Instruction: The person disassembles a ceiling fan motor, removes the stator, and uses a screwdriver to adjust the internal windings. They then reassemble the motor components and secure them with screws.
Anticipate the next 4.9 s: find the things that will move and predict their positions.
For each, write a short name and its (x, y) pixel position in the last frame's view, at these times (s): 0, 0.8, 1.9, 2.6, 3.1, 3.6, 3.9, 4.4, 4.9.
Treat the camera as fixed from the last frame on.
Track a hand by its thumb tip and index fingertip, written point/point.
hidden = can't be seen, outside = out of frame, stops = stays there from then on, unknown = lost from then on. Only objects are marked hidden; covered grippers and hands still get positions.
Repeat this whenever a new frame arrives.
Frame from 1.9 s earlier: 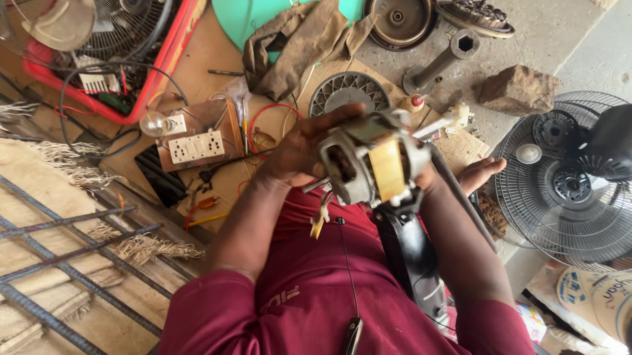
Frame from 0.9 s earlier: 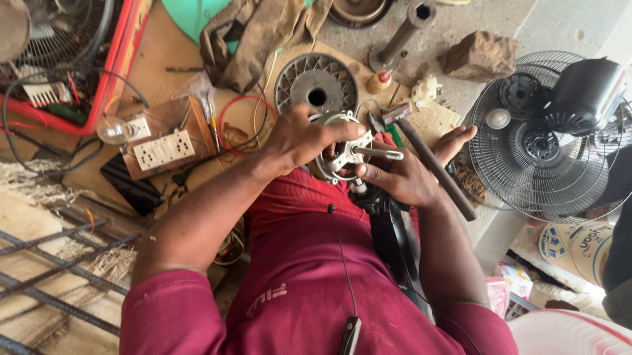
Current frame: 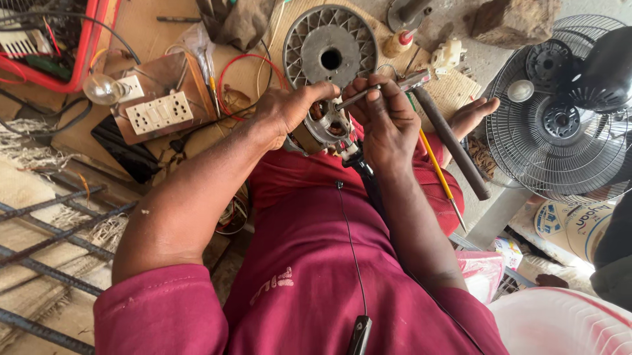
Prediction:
metal fan motor with black neck housing: (324, 122) (317, 123) (322, 108) (331, 103) (332, 89) stops
left hand: (332, 91)/(321, 109) (323, 91)/(314, 111) (305, 114)/(334, 61) (340, 72)/(340, 63) (305, 45)/(310, 35) (157, 163)/(155, 162) (171, 187)/(170, 186) (183, 176)/(184, 175) (194, 183)/(194, 180)
right hand: (377, 94)/(372, 77) (361, 90)/(360, 76) (359, 151)/(357, 117) (370, 137)/(369, 115) (416, 140)/(422, 140) (409, 146)/(412, 137) (402, 149)/(409, 141) (407, 161)/(410, 156) (404, 164)/(409, 163)

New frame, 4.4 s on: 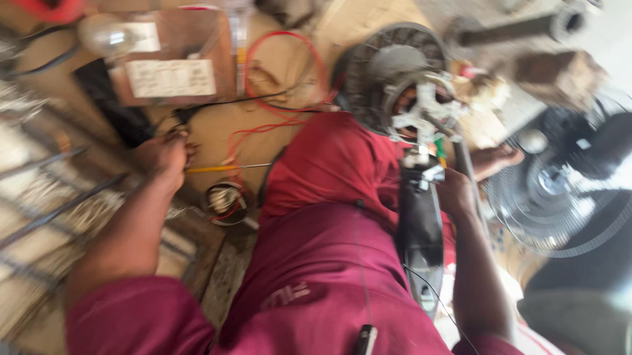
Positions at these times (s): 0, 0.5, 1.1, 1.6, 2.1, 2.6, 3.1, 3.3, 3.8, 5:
small thin metal piece: hidden hidden hidden hidden hidden (335, 62) (423, 176) (433, 186) (410, 153) (412, 102)
left hand: (185, 135)/(186, 134) (200, 147)/(200, 144) (276, 99)/(279, 93) (292, 107)/(289, 100) (339, 86)/(328, 80) (335, 80)/(335, 68) (412, 201)/(413, 192) (425, 208)/(423, 201) (398, 178)/(398, 174) (403, 105)/(403, 94)
right hand: (431, 180)/(432, 174) (434, 186)/(437, 184) (438, 170)/(443, 164) (433, 185)/(438, 175) (438, 199)/(432, 181) (516, 193)/(516, 184) (420, 185)/(429, 162) (433, 195)/(442, 174) (483, 169)/(485, 169) (444, 144)/(447, 138)

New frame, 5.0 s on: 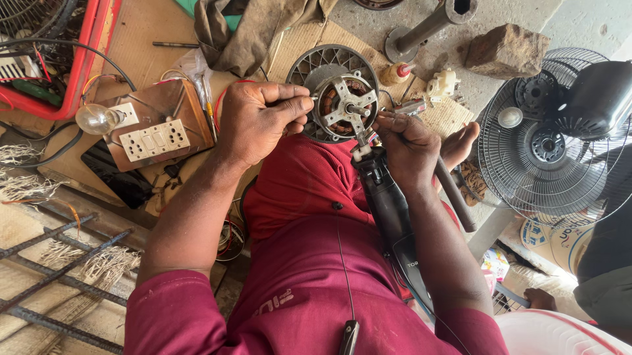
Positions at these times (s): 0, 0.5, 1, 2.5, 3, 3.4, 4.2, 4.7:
long yellow screwdriver with green handle: hidden hidden hidden (408, 143) (437, 190) (553, 199) (548, 151) (557, 139)
black smartphone: (116, 174) (116, 174) (116, 174) (116, 174) (116, 174) (129, 183) (260, 164) (324, 201)
left hand: (306, 100)/(307, 91) (324, 100)/(324, 91) (321, 100)/(317, 79) (258, 110)/(258, 94) (127, 197)/(117, 200) (155, 218)/(140, 217) (245, 186)/(237, 182) (306, 189)/(299, 160)
right hand: (379, 128)/(379, 122) (378, 127)/(381, 117) (379, 122)/(388, 112) (397, 143)/(413, 146) (418, 141)/(430, 126) (499, 185)/(511, 176) (576, 159)/(581, 148) (604, 166)/outside

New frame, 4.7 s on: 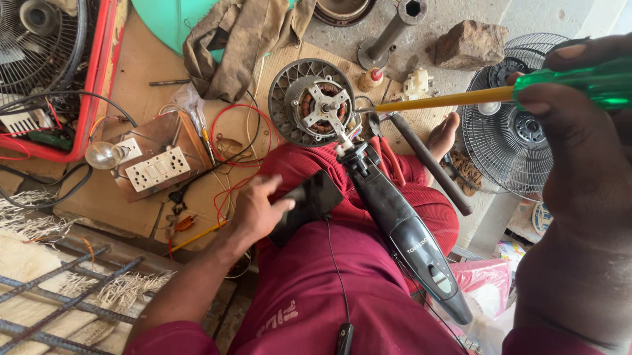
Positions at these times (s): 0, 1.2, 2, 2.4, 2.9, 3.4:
long yellow screwdriver with green handle: (489, 96) (474, 94) (459, 99) (452, 72) (467, 80) (475, 66)
black smartphone: (304, 206) (285, 205) (285, 205) (285, 205) (297, 206) (208, 200)
left hand: (291, 201)/(279, 173) (378, 111)/(389, 93) (398, 112)/(390, 95) (359, 106)/(364, 69) (296, 210)/(285, 183) (218, 223)/(233, 179)
right hand: (534, 109)/(562, 89) (523, 104)/(529, 101) (497, 105)/(497, 88) (412, 81)/(440, 67) (422, 82)/(438, 65) (427, 62)/(453, 50)

